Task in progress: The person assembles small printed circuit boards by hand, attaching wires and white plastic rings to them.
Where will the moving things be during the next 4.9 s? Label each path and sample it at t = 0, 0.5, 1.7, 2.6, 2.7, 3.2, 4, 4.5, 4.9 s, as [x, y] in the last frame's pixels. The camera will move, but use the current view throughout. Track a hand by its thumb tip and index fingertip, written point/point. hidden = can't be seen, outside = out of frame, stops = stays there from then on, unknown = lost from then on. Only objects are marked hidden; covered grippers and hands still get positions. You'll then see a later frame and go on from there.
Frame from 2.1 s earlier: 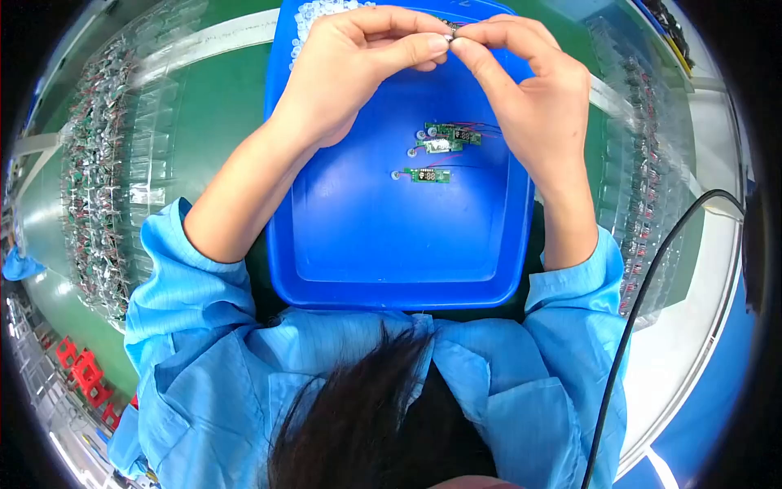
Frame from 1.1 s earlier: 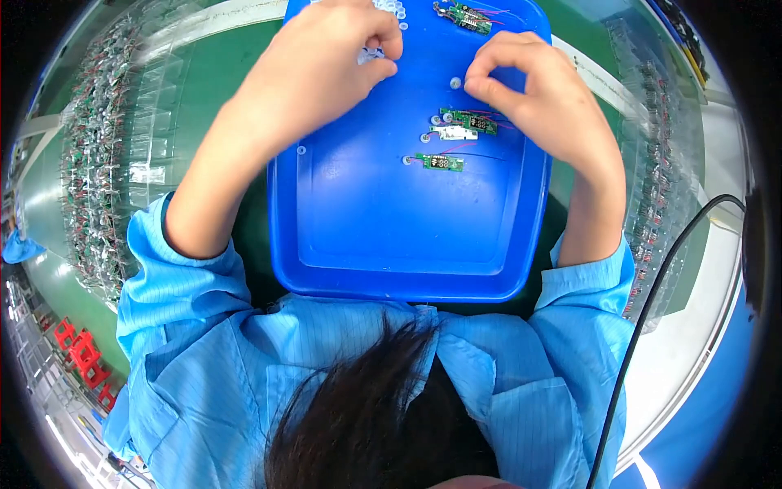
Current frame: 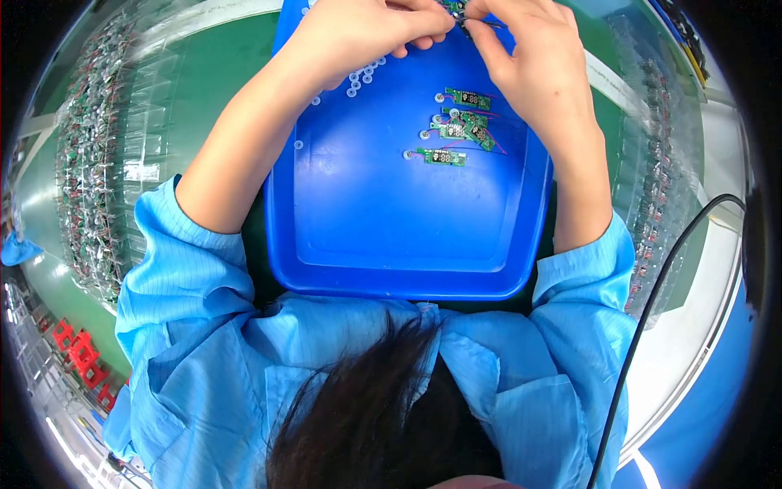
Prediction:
green circuit board with wires: [462, 10] [457, 7] [477, 13] [506, 39] [508, 39] [496, 25] [472, 119] stops
green circuit board with wires: [466, 24] [464, 43] [464, 43] [464, 43] [464, 43] [464, 43] [464, 43] [479, 43] [502, 30]
white plastic ring: hidden hidden [452, 10] [466, 20] [468, 17] [464, 22] hidden hidden hidden
left hand: [423, 34]/[423, 30] [428, 28]/[424, 28] [435, 15]/[447, 8] [452, 32]/[457, 20] [450, 31]/[454, 18] [453, 36]/[461, 26] [387, 37]/[384, 28] [406, 19]/[395, 16] [431, 20]/[431, 25]
right hand: [474, 22]/[482, 16] [476, 14]/outside [479, 25]/[487, 34] [482, 32]/[490, 25] [480, 31]/[489, 24] [478, 26]/[487, 12] [473, 50]/[488, 50] [468, 41]/[475, 35] [479, 37]/[480, 32]

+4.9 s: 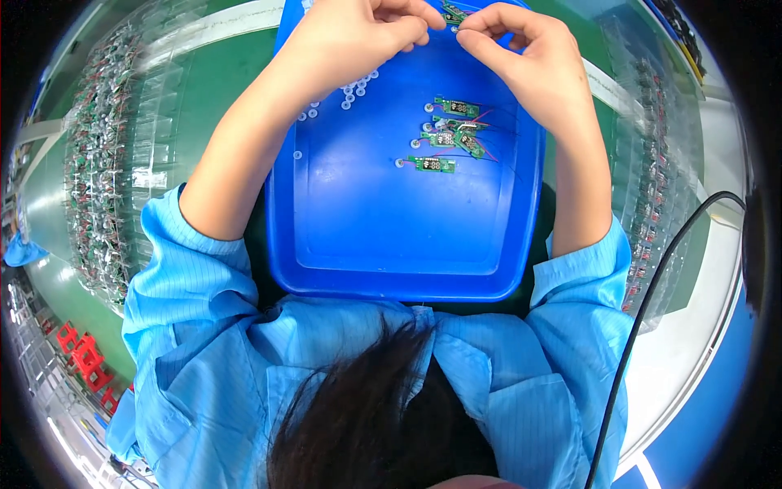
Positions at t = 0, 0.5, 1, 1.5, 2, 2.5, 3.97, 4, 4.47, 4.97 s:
green circuit board with wires: [485, 37] [467, 35] [483, 29] [492, 44] [493, 46] [483, 28] [489, 54] [490, 64] [467, 75] [467, 75]
white plastic ring: hidden hidden [436, 18] [454, 23] [458, 17] [455, 21] [461, 52] [461, 62] [450, 49] [450, 49]
left hand: [423, 30]/[424, 35] [436, 42]/[437, 46] [432, 26]/[448, 17] [427, 29]/[450, 26] [440, 28]/[448, 21] [434, 34]/[444, 24] [397, 33]/[401, 29] [391, 39]/[396, 33] [393, 38]/[382, 37] [415, 28]/[420, 34]
right hand: [469, 44]/[470, 40] [458, 41]/[464, 29] [480, 25]/[489, 31] [466, 32]/[476, 25] [473, 39]/[479, 37] [467, 27]/[473, 15] [480, 47]/[484, 43] [476, 61]/[480, 57] [464, 3]/[473, 1] [461, 18]/[467, 4]

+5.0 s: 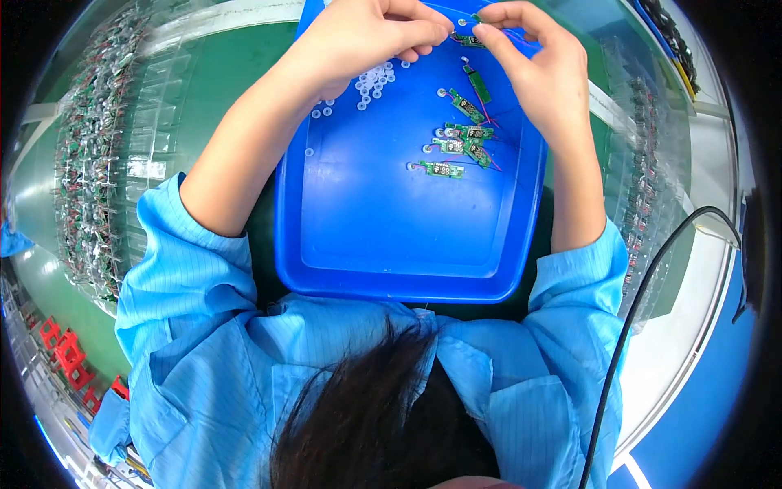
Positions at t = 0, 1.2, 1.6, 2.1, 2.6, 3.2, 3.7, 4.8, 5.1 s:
green circuit board with wires: [491, 27] [501, 47] [501, 52] [511, 66] [505, 49] [490, 93] [472, 113] stops
green circuit board with wires: hidden hidden hidden hidden hidden [475, 39] [477, 39] [465, 41] [465, 54]
white plastic ring: hidden [464, 30] [475, 41] [478, 39] [478, 38] [460, 80] [442, 100] stops
left hand: [434, 36]/[435, 42] [447, 33]/[458, 28] [456, 48]/[467, 37] [459, 47]/[462, 37] [459, 48]/[467, 42] [408, 66]/[393, 51] [434, 52]/[430, 52] [426, 38]/[422, 32] [428, 40]/[420, 33]
right hand: [480, 31]/[487, 18] [484, 45]/[491, 52] [484, 53]/[495, 55] [488, 53]/[496, 47] [484, 46]/[493, 39] [468, 83]/[480, 77] [478, 38]/[478, 22] [471, 39]/[461, 2] [474, 55]/[476, 37]

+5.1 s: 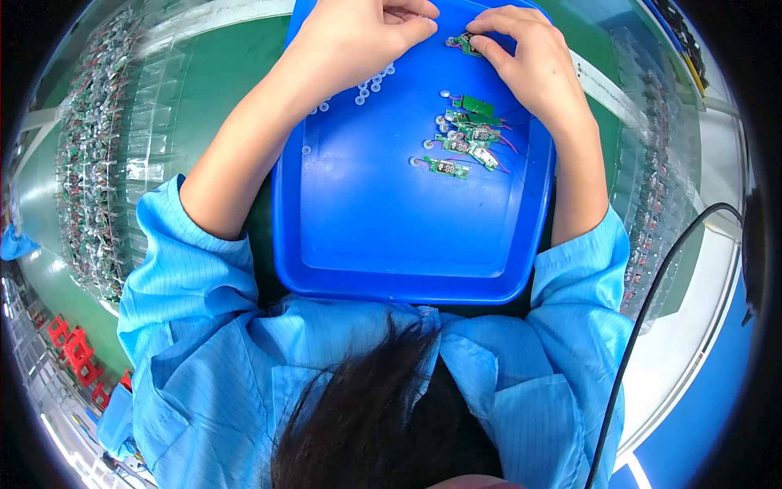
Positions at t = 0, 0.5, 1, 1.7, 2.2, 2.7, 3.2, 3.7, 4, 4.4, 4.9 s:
green circuit board with wires: [469, 44] [468, 41] [464, 19] [466, 40] [476, 30] [463, 37] [457, 52] [485, 30] [512, 30] [504, 35] [490, 39]
green circuit board with wires: [464, 42] [467, 37] [468, 31] [490, 20] [504, 14] [511, 20] [518, 9] [501, 23] [490, 32] stops
white plastic ring: hidden hidden hidden hidden hidden hidden hidden hidden [433, 4] [442, 13] [454, 24]
left hand: [429, 30]/[421, 23] [430, 30]/[424, 20] [441, 32]/[437, 39] [453, 32]/[450, 30] [454, 32]/[444, 32] [456, 22]/[450, 21] [460, 42]/[455, 43] [470, 29]/[480, 25] [435, 19]/[439, 9] [446, 26]/[442, 18] [443, 30]/[446, 36]
right hand: [478, 45]/[480, 26] [471, 36]/[471, 28] [476, 17]/[479, 11] [496, 11]/[494, 2] [482, 18]/[488, 10] [486, 21]/[491, 16] [497, 11]/[505, 5] [478, 12]/outside [496, 22]/[489, 9] [485, 32]/[483, 21] [465, 31]/[459, 31]

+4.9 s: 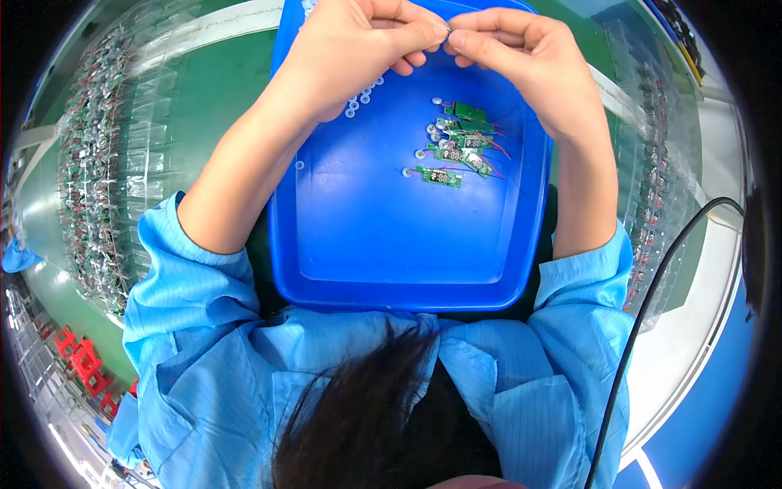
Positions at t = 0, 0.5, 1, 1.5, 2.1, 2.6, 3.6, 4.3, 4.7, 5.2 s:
green circuit board with wires: [479, 43] [508, 43] [511, 32] [507, 41] [514, 36] [503, 43] [516, 45] [507, 39] [507, 44] [513, 48]
white plastic ring: [442, 29] [443, 22] [443, 14] [456, 25] [451, 20] [449, 18] [467, 25] [460, 25] [462, 31] [461, 25]
left hand: [432, 36]/[435, 42] [444, 44]/[450, 42] [431, 22]/[442, 14] [436, 37]/[440, 21] [428, 26]/[449, 13] [426, 19]/[459, 18] [447, 32]/[458, 26] [440, 36]/[449, 26] [456, 39]/[456, 28] [444, 34]/[451, 21]
right hand: [453, 36]/[447, 36] [473, 37]/[488, 43] [505, 45]/[509, 46] [466, 35]/[476, 40] [474, 30]/[484, 34] [463, 34]/[475, 36] [478, 37]/[492, 35] [473, 29]/[484, 18] [475, 34]/[484, 31] [474, 37]/[485, 42]

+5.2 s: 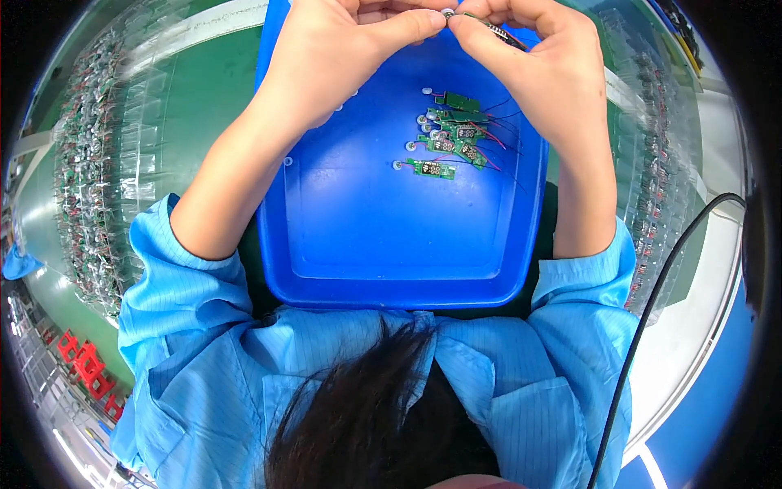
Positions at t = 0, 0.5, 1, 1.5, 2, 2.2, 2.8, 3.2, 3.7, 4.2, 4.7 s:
green circuit board with wires: [502, 35] [500, 41] [482, 30] [502, 40] [486, 31] [484, 23] [509, 39] [498, 28] [482, 18] [468, 101] [468, 102]
white plastic ring: [447, 13] [447, 16] [447, 16] [443, 16] [447, 20] [447, 9] [454, 16] [446, 12] [435, 8] [437, 102] [440, 99]
left hand: [430, 23]/[438, 11] [431, 31]/[429, 18] [431, 25]/[443, 11] [432, 24]/[440, 21] [433, 28]/[449, 17] [429, 20]/[443, 11] [438, 28]/[445, 12] [427, 24]/[435, 14] [431, 22]/[444, 25] [376, 31]/[372, 21] [400, 15]/[391, 18]
right hand: [460, 24]/[472, 30] [459, 26]/[471, 31] [458, 30]/[463, 34] [453, 28]/[464, 35] [459, 33]/[463, 37] [465, 26]/[468, 29] [497, 43]/[519, 36] [462, 25]/[470, 15] [456, 23]/[460, 18] [462, 93]/[464, 82] [463, 27]/[468, 22]

